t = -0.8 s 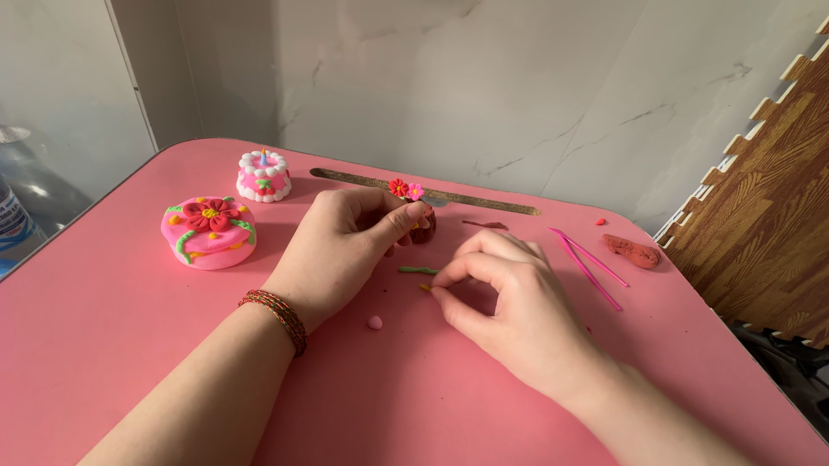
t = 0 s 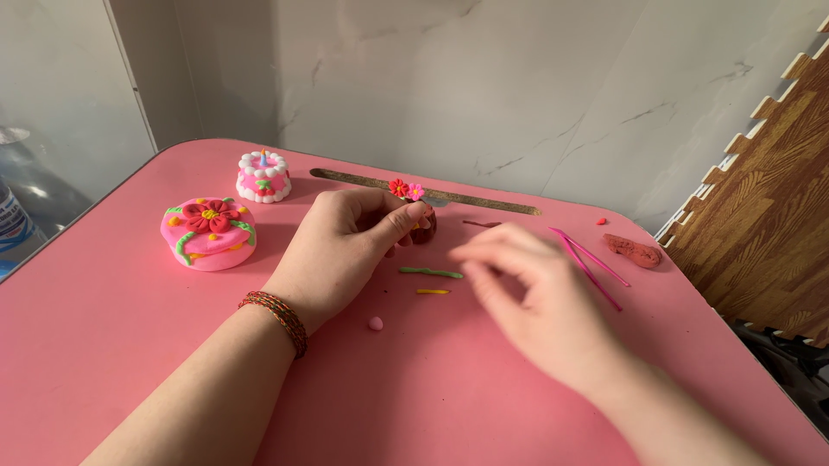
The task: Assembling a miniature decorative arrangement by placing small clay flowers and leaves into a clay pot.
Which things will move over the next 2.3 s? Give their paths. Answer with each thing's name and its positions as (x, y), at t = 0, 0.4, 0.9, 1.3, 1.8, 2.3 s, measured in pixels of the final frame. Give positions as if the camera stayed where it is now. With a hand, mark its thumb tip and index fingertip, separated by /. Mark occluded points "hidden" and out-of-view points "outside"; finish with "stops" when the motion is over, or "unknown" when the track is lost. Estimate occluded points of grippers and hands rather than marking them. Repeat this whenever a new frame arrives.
pink plastic clay knife: hidden (568, 290) (526, 289) (453, 308) (445, 310) (444, 309)
small yellow clay lump: hidden hidden (375, 218) (386, 252) (387, 256) (388, 260)
left hand: (423, 206)/(423, 248) (394, 194)/(400, 218) (418, 228)/(422, 250) (436, 296)/(413, 292) (415, 298)/(418, 293) (414, 294)/(417, 293)
right hand: (469, 266)/(450, 260) (579, 300)/(570, 286) (525, 282)/(526, 297) (459, 325)/(475, 342) (450, 325)/(462, 346) (450, 327)/(460, 346)

